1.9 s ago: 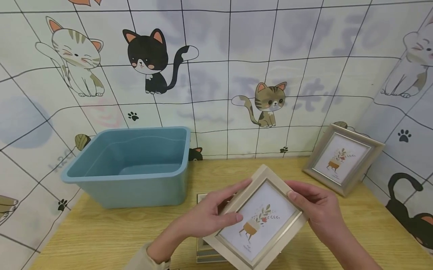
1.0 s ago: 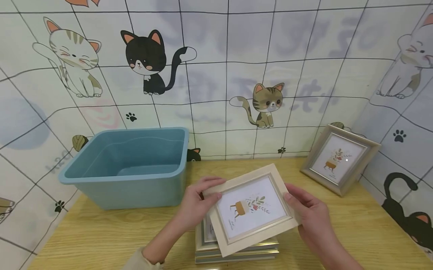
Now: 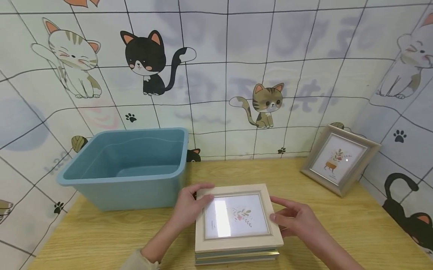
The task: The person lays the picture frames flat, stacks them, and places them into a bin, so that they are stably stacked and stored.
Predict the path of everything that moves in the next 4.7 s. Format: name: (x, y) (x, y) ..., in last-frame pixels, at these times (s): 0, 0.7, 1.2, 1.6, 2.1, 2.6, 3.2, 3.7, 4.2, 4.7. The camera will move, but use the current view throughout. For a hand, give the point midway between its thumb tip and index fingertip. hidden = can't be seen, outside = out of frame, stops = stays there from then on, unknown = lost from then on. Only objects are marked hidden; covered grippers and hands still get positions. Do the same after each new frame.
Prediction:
right hand: (273, 207) (271, 211) (270, 210) (270, 209) (277, 204) (323, 157) (369, 124) (364, 130) (361, 134) (360, 138)

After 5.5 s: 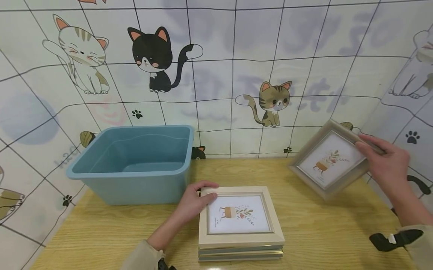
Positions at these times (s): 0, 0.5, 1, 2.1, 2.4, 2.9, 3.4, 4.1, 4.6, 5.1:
silver-grey picture frame: (331, 160) (317, 156) (295, 176) (257, 213) (258, 214) (257, 212) (261, 204) (254, 199) (246, 202) (240, 209)
left hand: (220, 191) (220, 184) (233, 174) (250, 177) (250, 178) (248, 181) (245, 185) (229, 185) (221, 177) (219, 181)
right hand: (362, 138) (358, 137) (334, 147) (290, 175) (290, 177) (289, 175) (295, 170) (292, 173) (283, 192) (280, 207)

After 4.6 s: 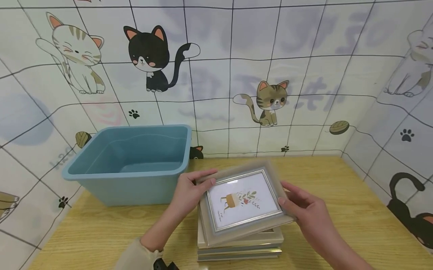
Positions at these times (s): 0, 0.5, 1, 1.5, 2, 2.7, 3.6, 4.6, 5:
silver-grey picture frame: (244, 201) (238, 208) stops
left hand: (219, 176) (217, 181) (218, 181) (218, 181) (218, 181) (218, 181) (216, 171) (106, 149) (79, 155)
right hand: (281, 191) (278, 205) (277, 207) (276, 207) (275, 207) (276, 207) (273, 170) (187, 145) (185, 142)

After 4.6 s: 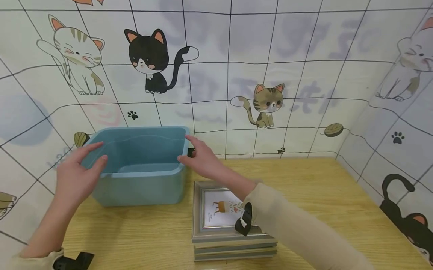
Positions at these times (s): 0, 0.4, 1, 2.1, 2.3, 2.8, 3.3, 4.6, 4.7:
blue plastic bin: (134, 165) (129, 164) (135, 165) (165, 163) (171, 162) (188, 161) (202, 160) (222, 156) (222, 156)
left hand: (105, 149) (78, 155) (81, 156) (112, 155) (119, 155) (137, 154) (153, 153) (177, 151) (176, 151)
right hand: (185, 146) (183, 143) (184, 145) (211, 143) (218, 144) (234, 144) (247, 144) (269, 143) (269, 142)

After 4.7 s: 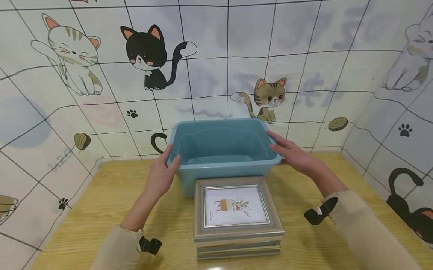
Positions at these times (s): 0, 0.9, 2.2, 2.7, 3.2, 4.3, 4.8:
left hand: (177, 149) (180, 149) (199, 198) (203, 198) stops
right hand: (272, 138) (274, 139) (276, 191) (269, 195) stops

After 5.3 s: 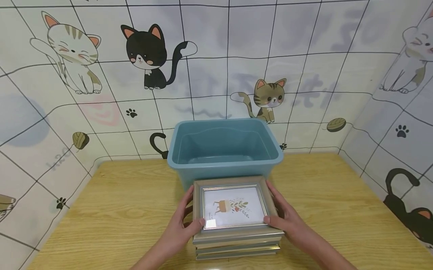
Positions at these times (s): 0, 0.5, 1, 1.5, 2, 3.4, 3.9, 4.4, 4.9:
cream wooden picture frame: (238, 243) (239, 245) (240, 250) hidden hidden (238, 250) (239, 252) (243, 249) (243, 234)
silver-grey picture frame: (235, 207) (235, 208) (236, 211) (237, 216) (239, 217) (235, 211) (236, 210) (239, 203) (239, 186)
gold-edged picture frame: (237, 248) (238, 249) (238, 253) hidden hidden (238, 256) (239, 258) (244, 256) (243, 242)
gold-edged picture frame: (237, 254) (238, 255) (238, 256) hidden hidden (238, 261) (241, 262) (244, 264) (243, 252)
left hand: (202, 200) (202, 202) (202, 206) (203, 209) (203, 212) (200, 202) (199, 198) (196, 193) (194, 174)
right hand: (267, 197) (269, 199) (271, 202) (274, 205) (276, 208) (273, 202) (278, 199) (284, 190) (289, 171)

